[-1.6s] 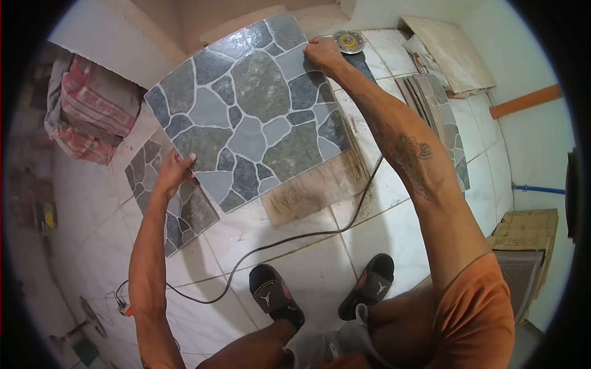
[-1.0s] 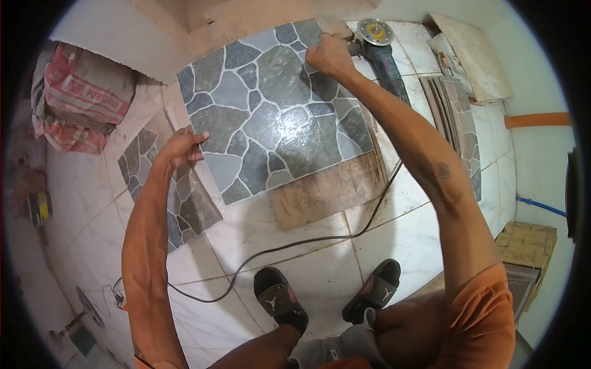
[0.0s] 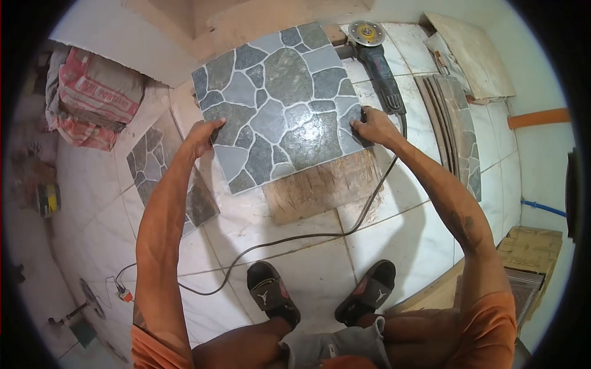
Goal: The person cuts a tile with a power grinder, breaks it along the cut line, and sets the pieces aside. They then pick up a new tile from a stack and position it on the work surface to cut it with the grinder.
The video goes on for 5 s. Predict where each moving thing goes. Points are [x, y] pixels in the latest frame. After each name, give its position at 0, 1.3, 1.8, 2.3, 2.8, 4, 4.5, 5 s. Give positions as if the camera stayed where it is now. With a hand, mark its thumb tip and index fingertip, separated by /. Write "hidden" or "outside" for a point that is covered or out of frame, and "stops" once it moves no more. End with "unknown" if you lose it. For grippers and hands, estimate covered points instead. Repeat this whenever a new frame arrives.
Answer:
left hand: [223, 118]/[225, 122] [215, 145]/[214, 151] [223, 149]/[229, 157] [223, 148]/[228, 155] [206, 141]/[210, 149] [222, 147]/[225, 153] [221, 149]/[223, 158] [202, 172]/[198, 174]
right hand: [352, 122]/[364, 116] [378, 138]/[384, 134] [380, 142]/[386, 139] [382, 165]/[390, 163] [383, 154]/[387, 160] [397, 118]/[410, 115] [376, 96]/[399, 91] [392, 86]/[400, 84]

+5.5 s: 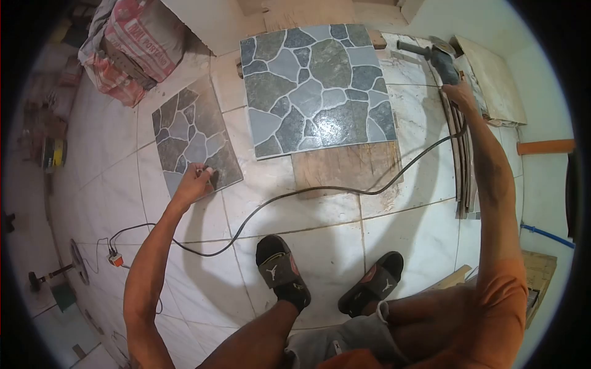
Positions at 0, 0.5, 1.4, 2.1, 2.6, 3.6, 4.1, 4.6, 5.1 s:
corded angle grinder: [443, 65] [444, 95] [327, 79] [325, 36] [316, 38] stops
left hand: [211, 168]/[206, 166] [358, 81]/[347, 57] [291, 71]/[278, 52] [342, 39]/[333, 47] [332, 38]/[322, 48] stops
right hand: [445, 88]/[454, 92] [456, 120]/[451, 125] [344, 113]/[341, 123] [318, 70]/[329, 74] [315, 62]/[327, 64] stops

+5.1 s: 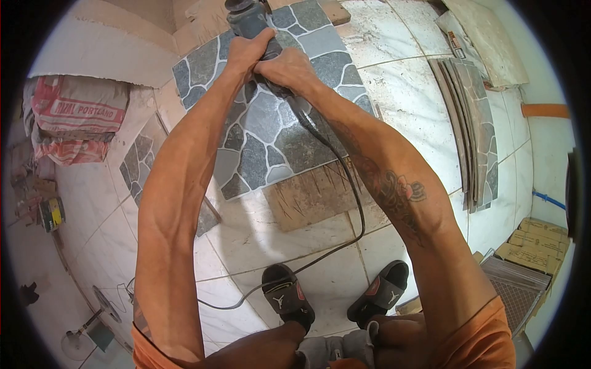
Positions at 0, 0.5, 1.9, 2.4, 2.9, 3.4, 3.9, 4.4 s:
corded angle grinder: [255, 35] [256, 35] [262, 46] [264, 47] [264, 49] [260, 50] [263, 47] [257, 39]
left hand: [274, 30]/[268, 45] [275, 32]/[267, 47] [239, 42]/[236, 37] [243, 50]/[230, 26] [242, 49]/[230, 26] [233, 48]/[224, 29] [268, 44]/[264, 59] [278, 39]/[266, 52]
right hand: [256, 68]/[278, 70] [258, 71]/[277, 70] [261, 81]/[283, 79] [266, 85]/[287, 81] [265, 86]/[289, 79] [265, 89]/[288, 78] [264, 83]/[288, 78] [260, 73]/[281, 73]

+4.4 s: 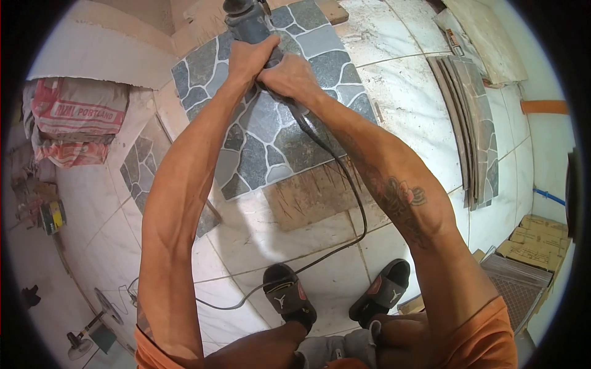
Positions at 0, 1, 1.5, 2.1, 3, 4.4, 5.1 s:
left hand: [276, 39]/[265, 52] [232, 41]/[222, 22] [238, 39]/[232, 39] [277, 40]/[268, 52] [276, 40]/[268, 49] [279, 43]/[268, 55] [278, 47]/[265, 58]

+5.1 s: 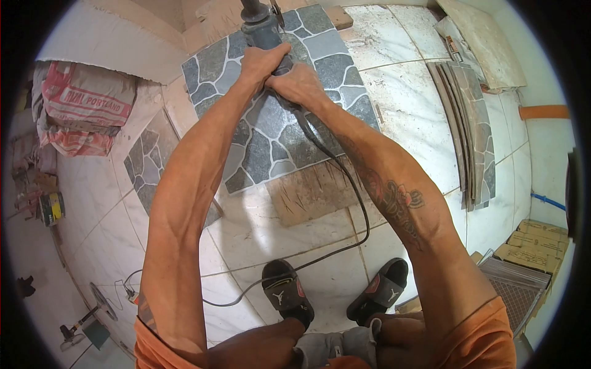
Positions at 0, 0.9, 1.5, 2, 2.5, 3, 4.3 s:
corded angle grinder: [268, 44] [269, 49] [271, 52] [273, 55] [274, 59] [275, 62] [279, 71]
left hand: [286, 49]/[273, 58] [290, 53]/[276, 63] [291, 56]/[278, 66] [292, 61]/[279, 70] [294, 64]/[281, 73] [296, 68]/[282, 77] [303, 78]/[287, 86]
right hand: [267, 80]/[289, 82] [269, 87]/[291, 87] [271, 91]/[292, 91] [273, 95]/[295, 95] [275, 99]/[296, 98] [278, 103]/[298, 102] [283, 115]/[304, 113]

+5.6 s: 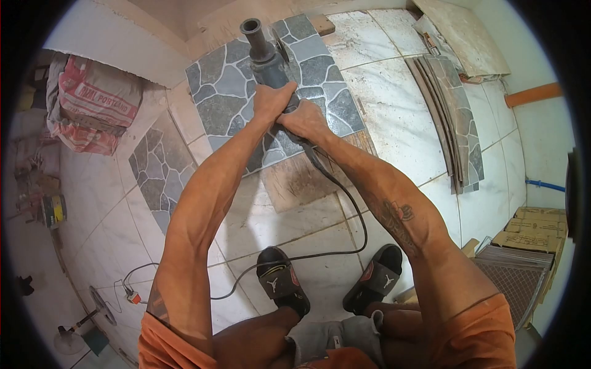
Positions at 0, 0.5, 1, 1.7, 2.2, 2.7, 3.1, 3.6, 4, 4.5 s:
corded angle grinder: [273, 78] [275, 81] [277, 85] [279, 91] [280, 94] [282, 99] [283, 102] stops
left hand: [290, 85]/[279, 95] [293, 90]/[276, 98] [297, 95]/[270, 98] [300, 101]/[272, 104] [302, 105]/[272, 107] [303, 109]/[275, 111] [304, 112]/[276, 113] [308, 118]/[279, 119] [305, 115]/[281, 118] [301, 116]/[288, 124]
right hand: [278, 118]/[296, 115] [278, 122]/[299, 119] [279, 127]/[300, 123] [283, 134]/[301, 129] [286, 139]/[303, 135] [287, 144]/[306, 136] [287, 146]/[307, 138] [292, 152]/[310, 146] stops

